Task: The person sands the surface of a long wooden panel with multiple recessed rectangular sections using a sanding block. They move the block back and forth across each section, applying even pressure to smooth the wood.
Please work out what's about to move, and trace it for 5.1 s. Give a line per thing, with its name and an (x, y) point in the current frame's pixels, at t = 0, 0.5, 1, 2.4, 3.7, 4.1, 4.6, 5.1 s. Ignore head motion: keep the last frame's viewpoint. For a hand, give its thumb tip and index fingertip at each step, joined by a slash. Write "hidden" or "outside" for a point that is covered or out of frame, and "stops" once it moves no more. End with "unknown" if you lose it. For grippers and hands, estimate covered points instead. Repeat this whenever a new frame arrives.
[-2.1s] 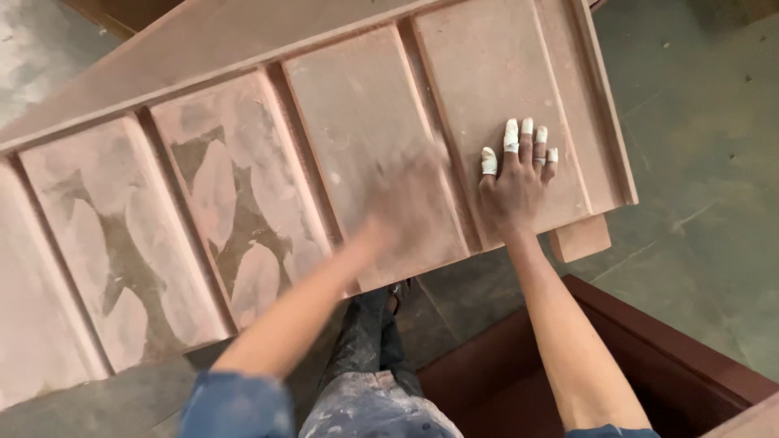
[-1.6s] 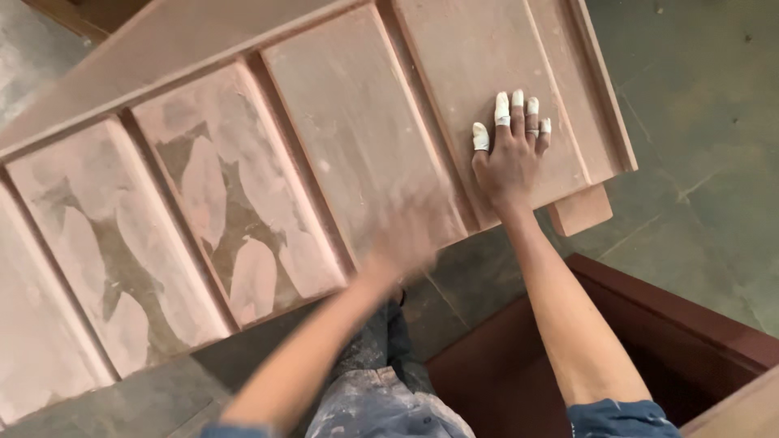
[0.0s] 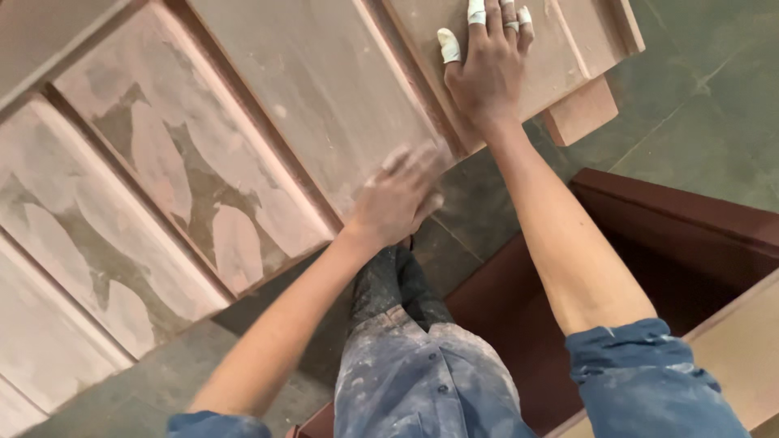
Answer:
left hand: (444, 198)/(445, 153) (419, 209)/(420, 151) (435, 191)/(435, 137) (396, 216)/(384, 172) (333, 196)/(296, 223) (332, 191)/(295, 218) (334, 189)/(294, 216) (323, 178)/(282, 212)
right hand: (449, 30)/outside (458, 35)/(472, 15) (449, 37)/(463, 11) (422, 21)/outside (360, 34)/outside (345, 28)/outside (343, 33)/outside (339, 29)/outside

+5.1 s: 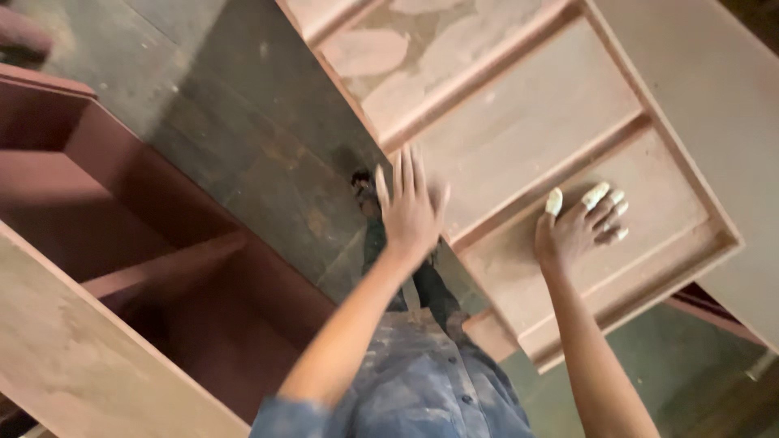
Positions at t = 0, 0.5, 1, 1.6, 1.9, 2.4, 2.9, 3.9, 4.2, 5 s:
small dark sandpaper piece: hidden hidden hidden hidden hidden hidden hidden (499, 160) (443, 143) hidden
left hand: (445, 187)/(410, 150) (554, 96)/(527, 42) (513, 146)/(498, 87) (477, 203)/(465, 147) (596, 72)/(567, 23) (469, 171)/(460, 129) (398, 204)/(419, 179) (417, 130)/(457, 129) (502, 7)/outside outside
right hand: (555, 192)/(607, 187) (554, 190)/(605, 180) (561, 188)/(613, 175) (559, 189)/(612, 176) (569, 196)/(610, 183) (580, 193)/(617, 182) (559, 191)/(604, 181) (495, 169)/(519, 158) (420, 165)/(444, 146) (532, 24)/(576, 31)

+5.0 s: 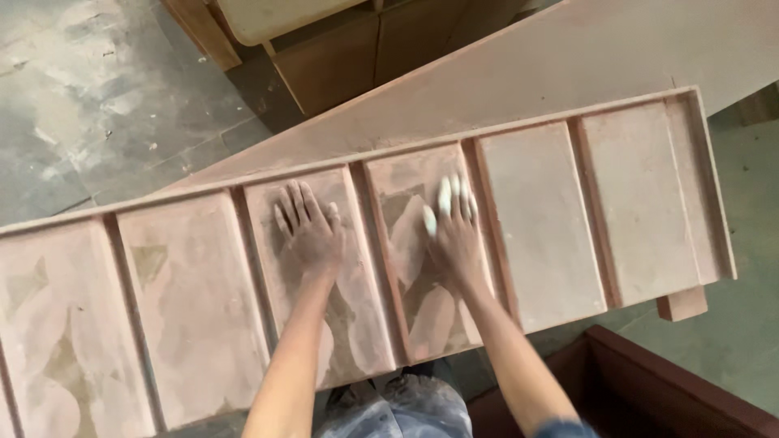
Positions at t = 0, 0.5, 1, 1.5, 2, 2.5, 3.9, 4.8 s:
left hand: (332, 204)/(300, 180) (330, 203)/(303, 178) (329, 200)/(302, 176) (333, 199)/(304, 174) (332, 197)/(304, 174) (334, 195)/(305, 171) (376, 278)/(365, 254) (371, 206)/(357, 184)
right hand: (429, 214)/(449, 184) (392, 199)/(411, 168) (411, 158)/(443, 131) (376, 224)/(398, 193) (372, 254)/(384, 220) (392, 259)/(399, 230) (404, 177)/(418, 146) (408, 169)/(423, 136)

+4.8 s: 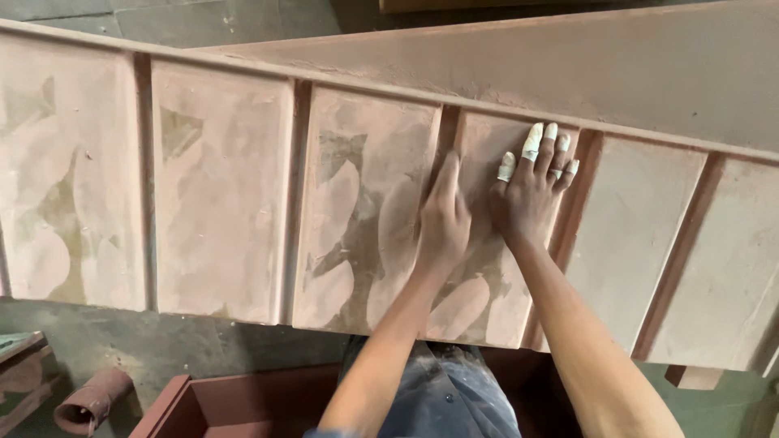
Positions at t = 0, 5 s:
left hand: (454, 181)/(452, 149) (460, 258)/(450, 227)

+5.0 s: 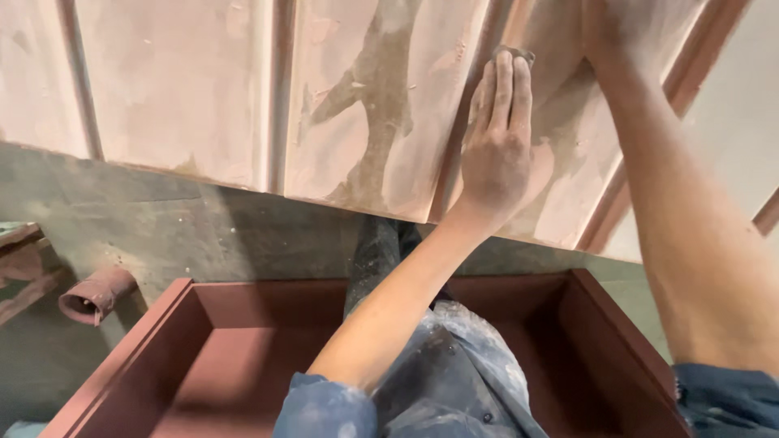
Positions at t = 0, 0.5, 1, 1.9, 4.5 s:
small dark sandpaper piece: (512, 63) (509, 58) (505, 52) hidden (448, 182)
left hand: (522, 135)/(512, 78) (516, 118)/(519, 37) (537, 113)/(516, 43) (530, 18)/outside (437, 224)/(441, 187)

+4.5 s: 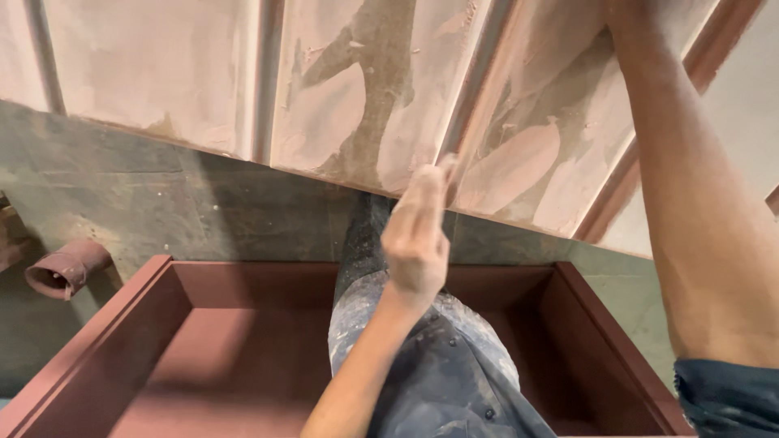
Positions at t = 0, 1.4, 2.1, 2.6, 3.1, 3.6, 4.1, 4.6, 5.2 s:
small dark sandpaper piece: (443, 170) (435, 214) (488, 112) outside outside outside outside hidden hidden
left hand: (428, 217)/(435, 175) (426, 254)/(437, 211) (481, 148)/(496, 86) (516, 55)/outside outside outside outside outside outside

